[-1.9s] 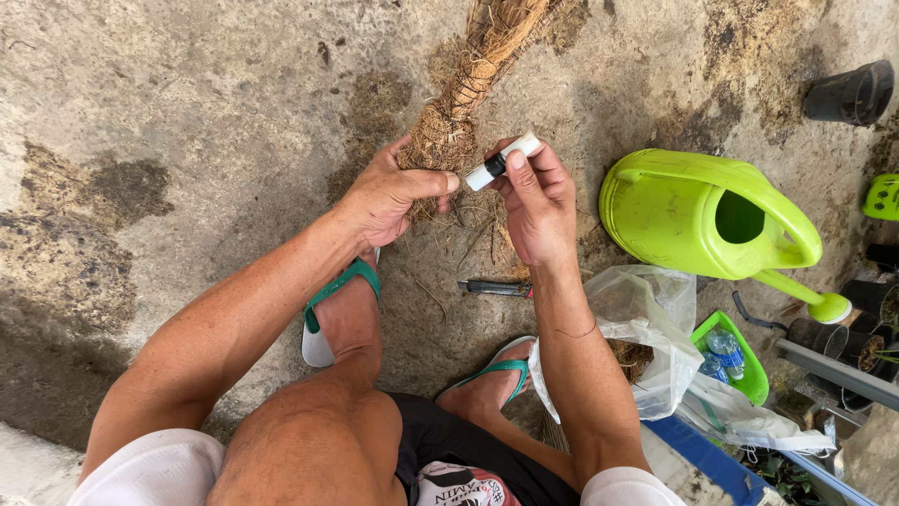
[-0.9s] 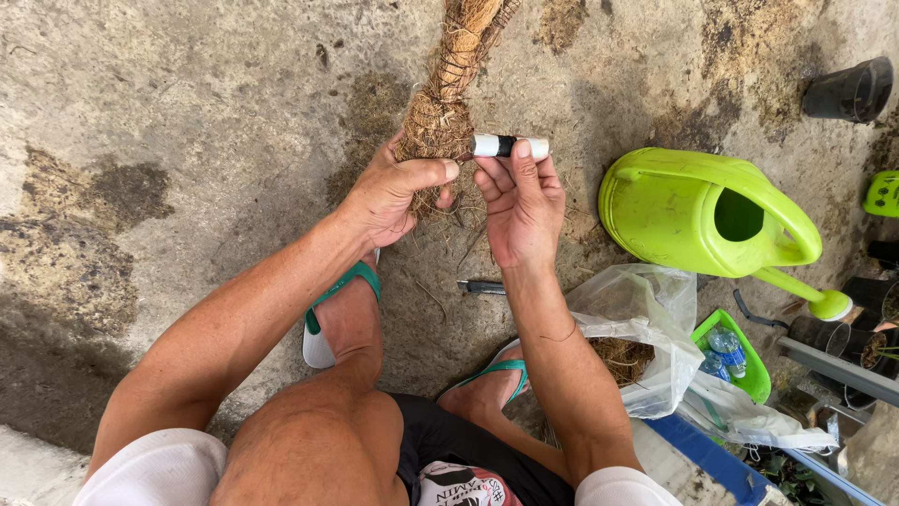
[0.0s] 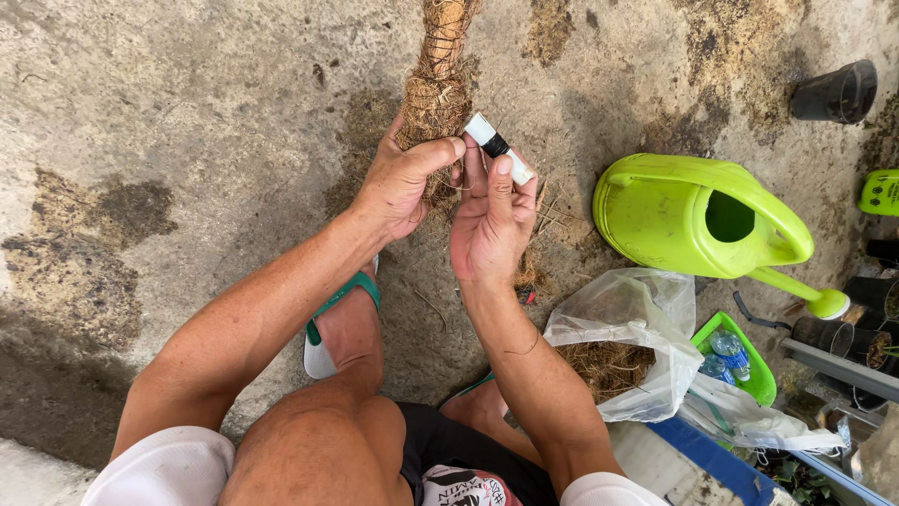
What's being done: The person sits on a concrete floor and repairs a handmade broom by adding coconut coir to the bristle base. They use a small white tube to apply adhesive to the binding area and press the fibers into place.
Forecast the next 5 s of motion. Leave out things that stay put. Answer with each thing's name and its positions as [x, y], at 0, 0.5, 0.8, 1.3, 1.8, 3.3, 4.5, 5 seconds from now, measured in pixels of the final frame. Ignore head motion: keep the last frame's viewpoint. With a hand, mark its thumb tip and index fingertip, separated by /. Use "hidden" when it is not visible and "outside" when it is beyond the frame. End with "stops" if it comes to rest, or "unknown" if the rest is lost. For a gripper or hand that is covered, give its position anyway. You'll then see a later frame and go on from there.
branched coconut coir bundle: [440, 67] [439, 73] [439, 73] [480, 87] [493, 143] [525, 169] [498, 278] [522, 287]
small white tube with black thread: [499, 149] [503, 154] [498, 179] [518, 193] [493, 236] [505, 230] [599, 92] [617, 99]
left hand: [456, 146]/[446, 113] [455, 159]/[444, 115] [443, 158]/[431, 99] [431, 176]/[413, 103] [418, 189]/[418, 126] [430, 236]/[446, 189] [448, 192]/[460, 194] [416, 235]/[451, 201]
right hand: [507, 168]/[506, 154] [535, 164]/[507, 149] [512, 155]/[491, 162] [486, 192]/[507, 186] [466, 256]/[485, 241] [482, 222]/[478, 240] [555, 100]/[581, 116] [566, 117]/[601, 127]

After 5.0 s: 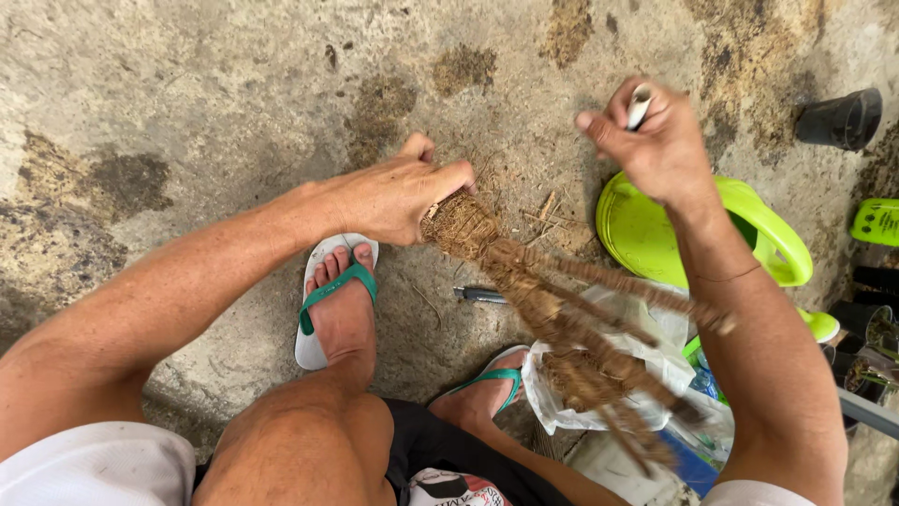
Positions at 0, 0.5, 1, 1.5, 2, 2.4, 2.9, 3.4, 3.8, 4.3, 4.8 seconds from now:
branched coconut coir bundle: [527, 288] [545, 165] [534, 153] [508, 276] [556, 149] [528, 105] [527, 134] [515, 222] [508, 270] [556, 173] [531, 128]
small white tube with black thread: [638, 108] [507, 242] [452, 294] [569, 155] [509, 202] [478, 216] [448, 265] [543, 166] [571, 125] [526, 211] [467, 261]
left hand: [424, 228]/[463, 196] [452, 201]/[477, 126] [429, 161]/[443, 130] [454, 199]/[462, 205] [451, 214]/[467, 146] [442, 179]/[420, 105] [431, 155]/[431, 115] [456, 165]/[464, 159] [436, 183]/[468, 177] [448, 216]/[471, 152] [451, 188]/[438, 115]
right hand: [585, 121]/[619, 134] [472, 254]/[500, 257] [461, 305]/[457, 282] [525, 176]/[570, 165] [491, 189]/[498, 202] [450, 218]/[464, 216] [430, 276]/[455, 262] [513, 174]/[537, 172] [524, 148]/[561, 148] [494, 213]/[503, 226] [437, 263]/[466, 266]

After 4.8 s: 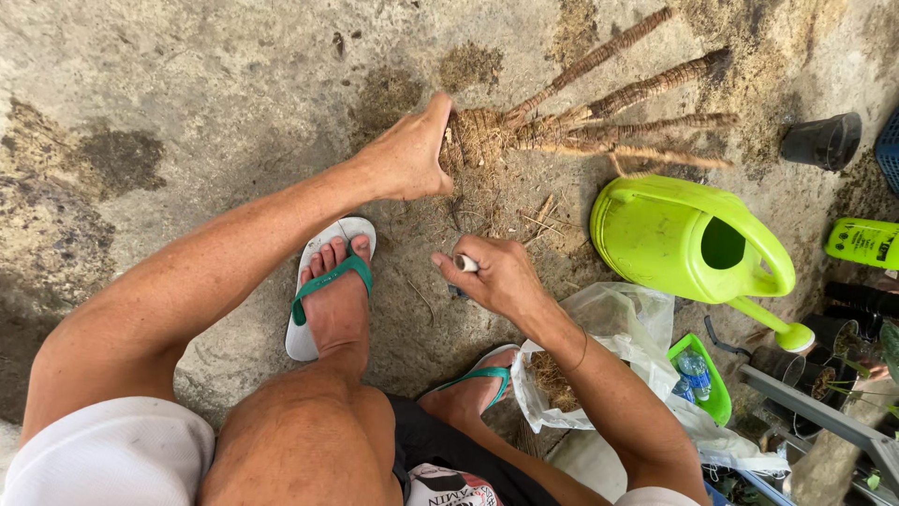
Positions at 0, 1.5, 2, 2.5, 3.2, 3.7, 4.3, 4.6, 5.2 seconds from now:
branched coconut coir bundle: [537, 134] [507, 254] [538, 129] [537, 140] [489, 178] [500, 248] [538, 148] [530, 101] [543, 98]
small white tube with black thread: [466, 263] [541, 158] [487, 208] [453, 256] [559, 213] [596, 112] [504, 195] [484, 216] [431, 266]
left hand: [453, 188]/[444, 114] [411, 191]/[460, 165] [438, 184]/[452, 152] [429, 160]/[431, 117] [460, 144]/[470, 132] [444, 157]/[475, 162] [432, 193]/[452, 127] [440, 162]/[438, 103] [433, 129]/[434, 89]
right hand: [436, 263]/[465, 267] [503, 166]/[525, 179] [457, 204]/[473, 210] [453, 255]/[459, 242] [545, 227]/[562, 213] [550, 114]/[580, 126] [473, 192]/[474, 206] [451, 209]/[470, 224] [430, 268]/[435, 255]

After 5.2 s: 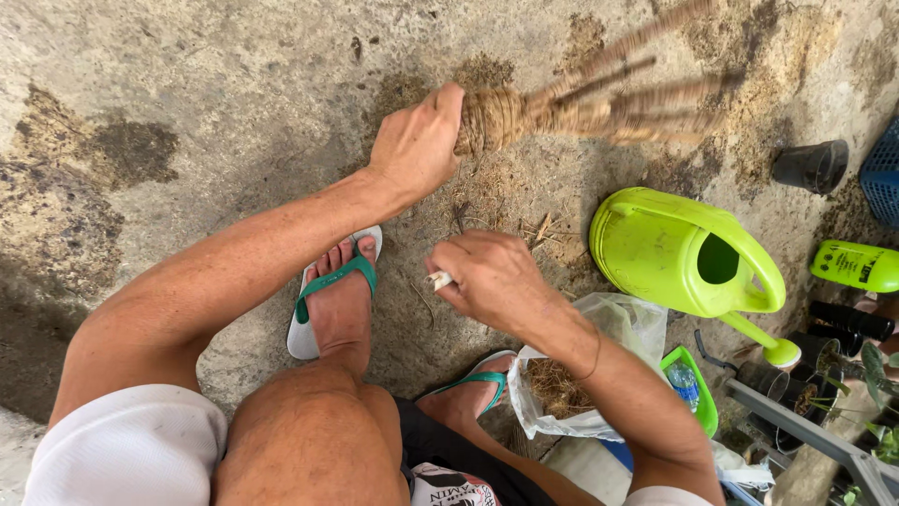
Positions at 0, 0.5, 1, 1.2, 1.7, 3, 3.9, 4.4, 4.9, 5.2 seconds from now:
branched coconut coir bundle: [551, 118] [515, 232] [516, 251] [543, 149] [533, 107] [357, 97] [372, 77] [400, 129] [385, 144] [377, 155]
small white tube with black thread: [441, 280] [556, 140] [517, 183] [513, 180] [510, 175] [573, 180] [404, 256] [515, 181] [542, 159] [561, 170]
left hand: [442, 144]/[445, 106] [460, 159]/[476, 160] [420, 220]/[463, 179] [454, 203]/[472, 157] [478, 196]/[458, 119] [441, 151]/[427, 105] [455, 123]/[442, 100] [463, 192]/[465, 171] [463, 204]/[461, 169] [457, 207]/[456, 167]
right hand: [440, 282]/[445, 270] [524, 149]/[556, 156] [487, 191]/[498, 203] [490, 186]/[499, 194] [465, 177]/[472, 166] [545, 158]/[552, 195] [378, 241]/[396, 255] [477, 191]/[495, 206] [513, 132]/[523, 172] [556, 123]/[549, 163]

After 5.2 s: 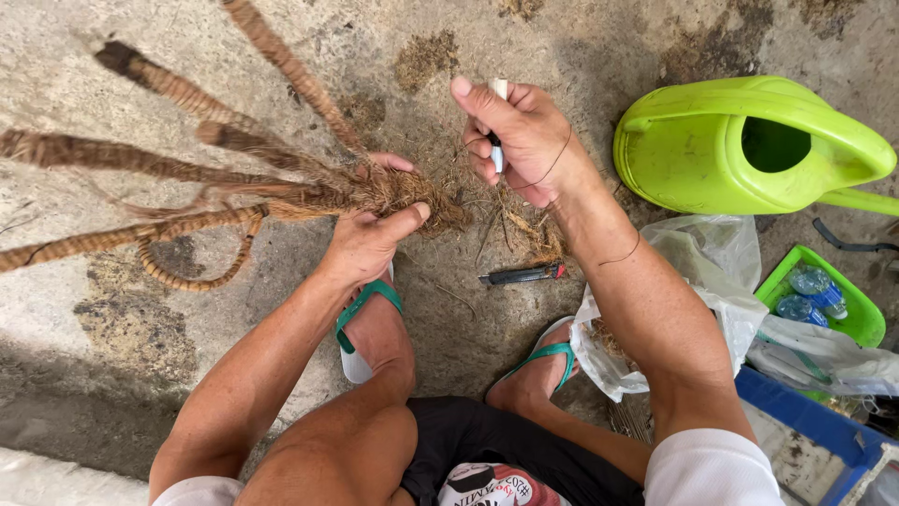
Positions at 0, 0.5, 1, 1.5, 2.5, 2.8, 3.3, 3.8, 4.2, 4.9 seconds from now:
branched coconut coir bundle: [323, 193] [314, 186] [314, 179] [315, 179] [322, 201] [333, 210] [331, 208] [335, 213] [326, 217] [309, 176]
small white tube with black thread: [497, 129] [453, 246] [441, 315] [413, 285] [414, 335] [431, 364] [405, 328] [417, 291] [411, 288] [472, 262]
left hand: [426, 207]/[409, 167] [402, 174]/[380, 128] [401, 166]/[374, 115] [409, 166]/[385, 112] [413, 173]/[404, 126] [425, 180]/[402, 129] [424, 177]/[398, 130] [423, 182]/[409, 147] [406, 187]/[409, 155] [362, 158]/[373, 174]
right hand: [463, 83]/[483, 127] [401, 241]/[415, 262] [391, 288]/[427, 301] [392, 271]/[411, 268] [383, 307]/[411, 315] [392, 330]/[426, 340] [387, 308]/[410, 309] [407, 284]/[407, 273] [397, 287]/[393, 264] [435, 274]/[468, 275]

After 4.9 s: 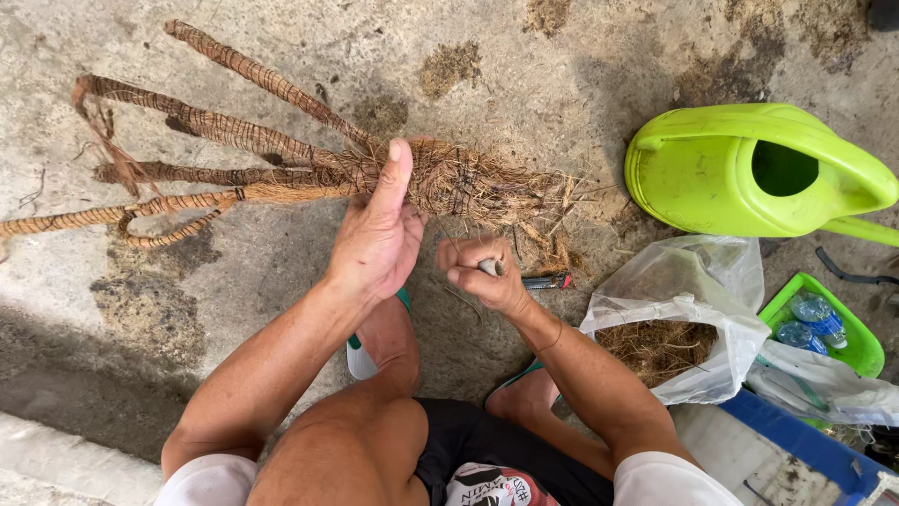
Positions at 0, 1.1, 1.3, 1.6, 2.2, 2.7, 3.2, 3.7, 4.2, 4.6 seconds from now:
branched coconut coir bundle: [337, 174] [376, 204] [374, 213] [351, 199] [350, 181] [353, 171] [380, 169] [349, 177] [327, 148] [353, 160]
small white tube with black thread: [489, 267] [539, 162] [546, 162] [524, 215] [444, 321] [428, 276] [511, 220] [579, 169] [421, 308] hidden
left hand: [394, 159]/[396, 177] [471, 231]/[467, 206] [468, 236]/[466, 206] [448, 202]/[444, 174] [435, 155]/[423, 131] [426, 154]/[427, 135] [438, 194]/[461, 185] [442, 203]/[442, 180] [402, 131]/[404, 110] [418, 170]/[433, 155]
right hand: [452, 277]/[483, 279] [498, 170]/[513, 188] [510, 152]/[522, 174] [484, 212]/[499, 247] [411, 308]/[440, 312] [408, 267]/[419, 260] [487, 230]/[492, 231] [538, 165]/[558, 197] [396, 302]/[428, 304] [449, 236]/[448, 222]

